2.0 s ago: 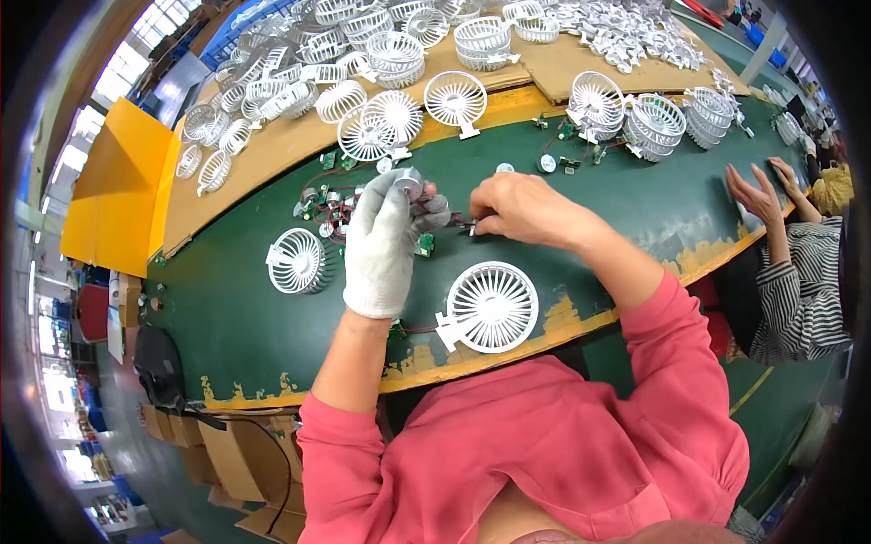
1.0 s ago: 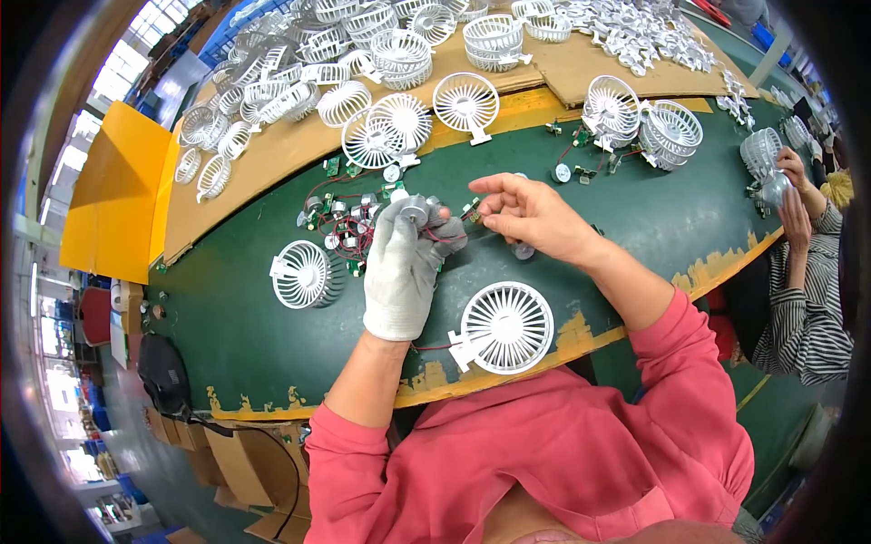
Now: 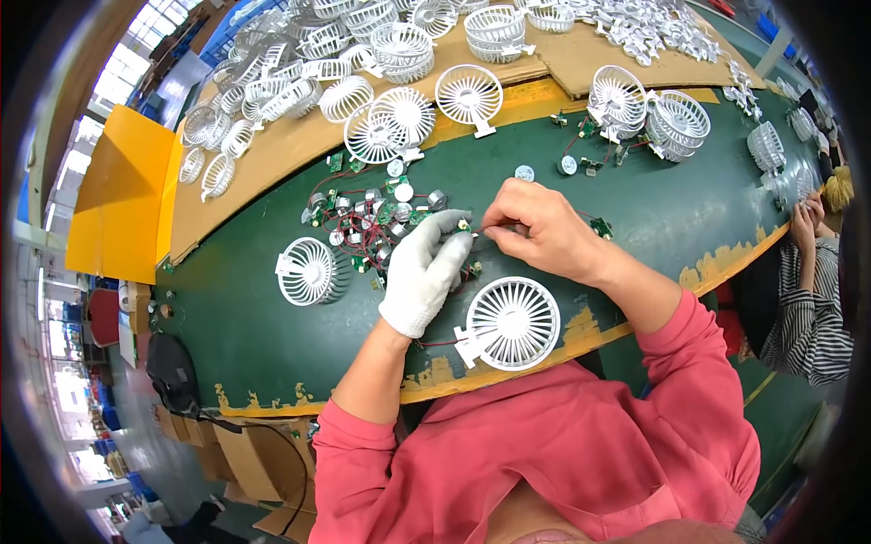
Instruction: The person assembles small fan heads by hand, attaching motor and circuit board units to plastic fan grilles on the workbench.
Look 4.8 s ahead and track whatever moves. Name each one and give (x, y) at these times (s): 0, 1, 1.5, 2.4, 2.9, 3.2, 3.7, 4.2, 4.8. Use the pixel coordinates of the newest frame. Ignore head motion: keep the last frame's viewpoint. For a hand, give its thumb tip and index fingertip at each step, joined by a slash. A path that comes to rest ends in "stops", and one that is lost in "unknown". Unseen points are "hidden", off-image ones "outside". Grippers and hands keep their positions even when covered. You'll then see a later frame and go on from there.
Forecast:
motor with wired circuit board: hidden hidden hidden hidden (502, 324) (528, 332) (514, 317) (514, 320) hidden
motor with wired circuit board: hidden hidden (539, 231) (520, 236) (510, 231) stops
left hand: (466, 238)/(464, 221) (434, 221)/(430, 197) (477, 244)/(476, 222) (389, 216)/(420, 207) (365, 416)/(458, 410) (473, 399)/(480, 378) (489, 362)/(486, 331) (477, 355)/(483, 336) (453, 332)/(448, 298)
right hand: (495, 230)/(488, 224) (495, 217)/(491, 219) (518, 177)/(507, 182) (495, 214)/(491, 205) (497, 358)/(477, 317) (518, 345)/(512, 316) (518, 320)/(510, 308) (524, 335)/(519, 315) (517, 333)/(498, 299)

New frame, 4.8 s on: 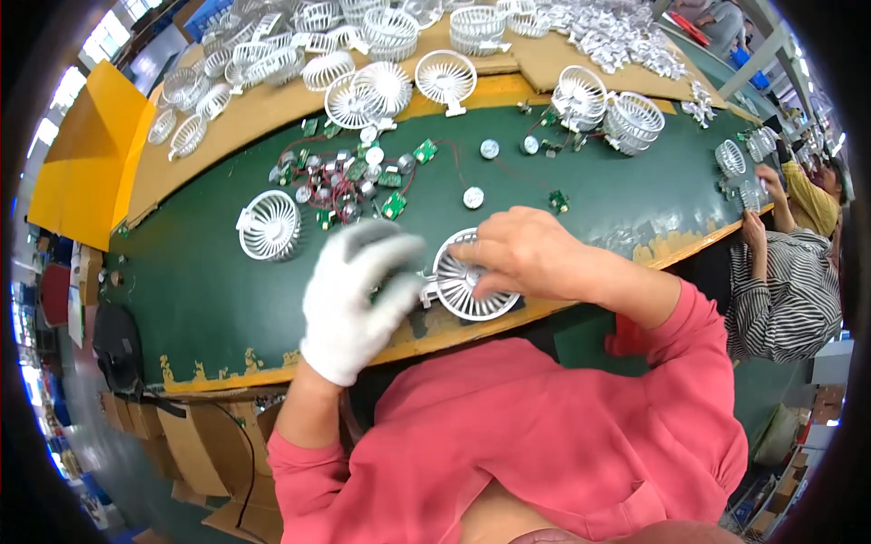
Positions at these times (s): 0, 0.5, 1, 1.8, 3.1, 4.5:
white fan grille stack with wired board: (475, 275) (480, 274) (480, 274) hidden (502, 284) (630, 101)
white round fan grille: (445, 78) (446, 79) (469, 132) (481, 270) (506, 273) (632, 94)
motor with wired circuit board: (472, 197) (477, 196) (300, 182) (425, 301) hidden hidden
motor with wired circuit board: (489, 148) (489, 148) (489, 148) (489, 148) (489, 148) (419, 238)
left hand: (417, 282)/(415, 245) (473, 207)/(482, 193) (302, 191)/(306, 169) (447, 325)/(412, 253) (467, 322)/(450, 233) (423, 241)/(418, 225)
right hand: (478, 293)/(461, 256) (490, 94)/(462, 71) (466, 188)/(472, 172) (453, 310)/(452, 281) (492, 339)/(482, 287) (518, 106)/(514, 75)

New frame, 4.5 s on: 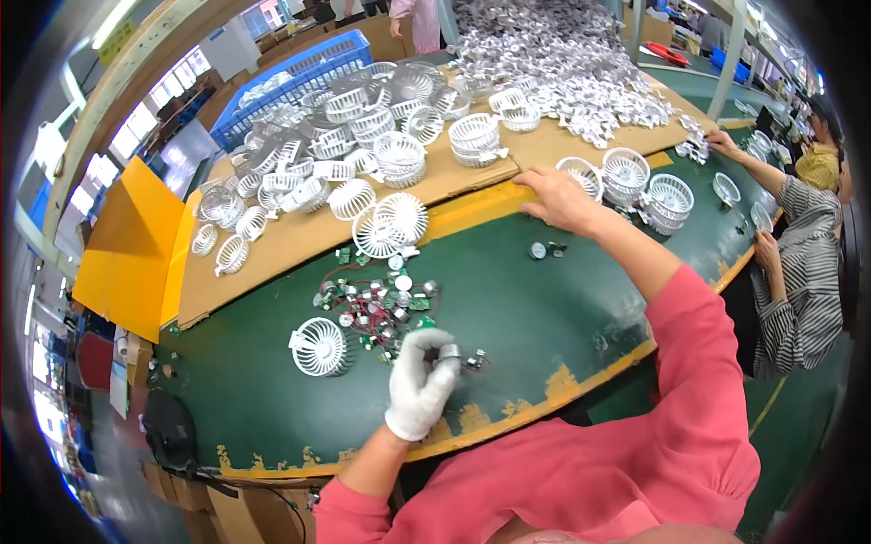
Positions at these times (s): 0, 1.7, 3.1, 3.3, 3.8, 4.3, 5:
white round fan grille: (474, 131) (510, 361) (502, 369) stops
white round fan grille: hidden (477, 189) (477, 189) (477, 189) (477, 189) (473, 189) (501, 363)
motor with wired circuit board: (448, 354) (438, 410) (498, 374) hidden hidden hidden hidden
motor with wired circuit board: hidden hidden hidden hidden hidden (320, 228) (238, 317)
left hand: (452, 356)/(446, 342) (440, 411)/(433, 390) (480, 399)/(479, 381) (476, 405)/(474, 384) (436, 285)/(427, 272) (324, 235)/(316, 218) (246, 323)/(229, 311)
right hand: (525, 210)/(516, 181) (552, 355)/(543, 359) (505, 385)/(511, 371) (508, 391)/(511, 377) (510, 227)/(503, 214) (507, 190)/(503, 185) (515, 400)/(509, 388)

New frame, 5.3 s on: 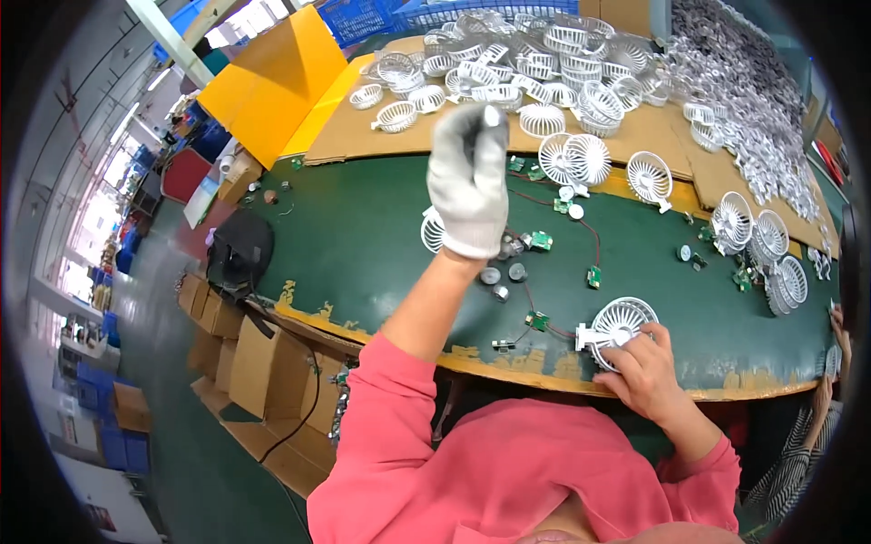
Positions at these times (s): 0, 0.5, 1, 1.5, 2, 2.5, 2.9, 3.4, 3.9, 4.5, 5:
white round fan grille: (622, 340) (622, 340) (622, 340) (623, 342) (625, 343) (627, 342) (737, 331) (774, 312) stops
white round fan grille: (626, 332) (631, 327) (629, 338) (619, 332) (623, 340) (633, 334) (742, 325) (779, 308) stops
white round fan grille: (649, 177) (649, 177) (649, 177) (649, 177) (649, 177) (649, 177) (649, 177) (649, 177) (649, 177) (652, 268) (651, 342)
motor with wired circuit board: (491, 118) (550, 125) (552, 177) hidden hidden hidden hidden hidden hidden hidden hidden
motor with wired circuit board: (685, 253) (685, 253) (685, 253) (685, 253) (685, 253) (685, 253) (685, 253) (686, 251) (655, 296) (522, 280) (569, 348)
left hand: (497, 122)/(489, 113) (555, 123)/(544, 118) (564, 196)/(548, 168) (613, 362)/(622, 332) (600, 355)/(607, 333) (586, 364)/(603, 340) (611, 354)/(631, 327) (671, 268)/(688, 252) (642, 309)/(654, 294) (520, 296)/(522, 281) (557, 339)/(557, 287)
right hand: (600, 379)/(608, 356) (609, 372)/(617, 351) (619, 372)/(629, 342) (624, 350)/(624, 322) (632, 350)/(633, 331) (620, 359)/(622, 336) (736, 341)/(740, 324) (759, 301)/(768, 293) (678, 214)/(674, 190) (630, 298)/(643, 293) (595, 391)/(611, 344)

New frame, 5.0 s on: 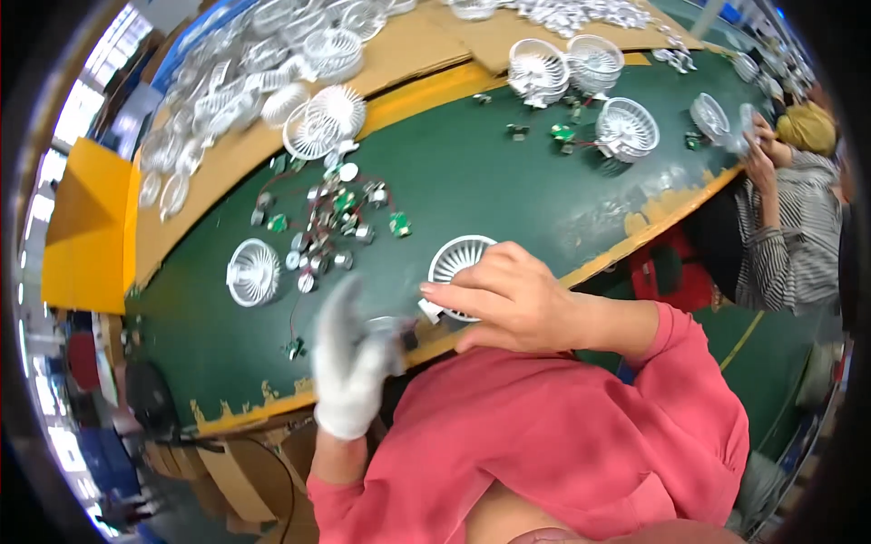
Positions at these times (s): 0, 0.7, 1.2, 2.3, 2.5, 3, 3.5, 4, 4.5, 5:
white round fan grille: (465, 276) (459, 282) (457, 284) (461, 275) (509, 225) (618, 118) stops
white round fan grille: (339, 112) (339, 112) (339, 112) (339, 112) (339, 112) (339, 112) (339, 112) (332, 121) (467, 199) (448, 289)
motor with wired circuit board: hidden hidden hidden (304, 292) (306, 290) (308, 281) (320, 277) (326, 280) (344, 263) (191, 280)
left hand: (375, 332)/(346, 279) (442, 328)/(433, 300) (423, 322)/(427, 293) (314, 301)/(294, 283) (320, 306)/(303, 285) (316, 298)/(307, 271) (337, 292)/(319, 279) (341, 291)/(320, 268) (335, 272)/(319, 257) (200, 282)/(189, 263)
right hand: (460, 347)/(431, 300) (469, 289)/(471, 283) (461, 297)/(463, 293) (476, 324)/(457, 291) (518, 277)/(508, 247) (604, 139)/(602, 113) (415, 171)/(400, 149) (347, 144)/(306, 111) (486, 243)/(487, 224) (480, 328)/(465, 317)

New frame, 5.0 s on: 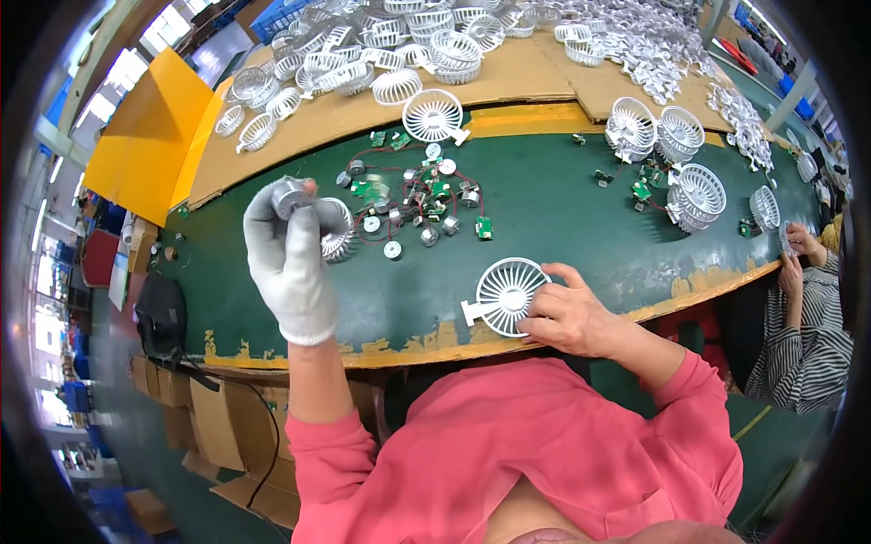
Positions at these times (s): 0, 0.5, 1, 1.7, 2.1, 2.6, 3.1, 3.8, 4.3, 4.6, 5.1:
white round fan grille: (431, 116) (431, 116) (431, 116) (431, 116) (431, 116) (448, 120) (555, 210) (504, 290) (513, 287) (506, 289) (504, 296)
motor with wired circuit board: (290, 201) (469, 312) (511, 302) hidden hidden hidden hidden hidden hidden hidden hidden
motor with wired circuit board: hidden (427, 235) (427, 235) (427, 235) (417, 237) (363, 195) (287, 135) (356, 263) (467, 313) (485, 308) (511, 300)
left hand: (300, 206)/(291, 185) (484, 332)/(475, 277) (489, 335)/(487, 304) (478, 332)/(483, 307) (423, 266)/(437, 243) (398, 241)/(408, 225) (290, 138)/(299, 112) (337, 261)/(339, 226) (482, 326)/(468, 267) (495, 332)/(483, 275) (476, 332)/(482, 300)
right hand: (529, 341)/(522, 327) (485, 349)/(471, 309) (518, 313)/(510, 290) (514, 317)/(518, 301) (488, 228)/(471, 203) (467, 131)/(468, 124) (538, 257)/(547, 241) (487, 346)/(497, 334) (481, 350)/(473, 311) (513, 300)/(507, 275) (515, 318)/(507, 292)

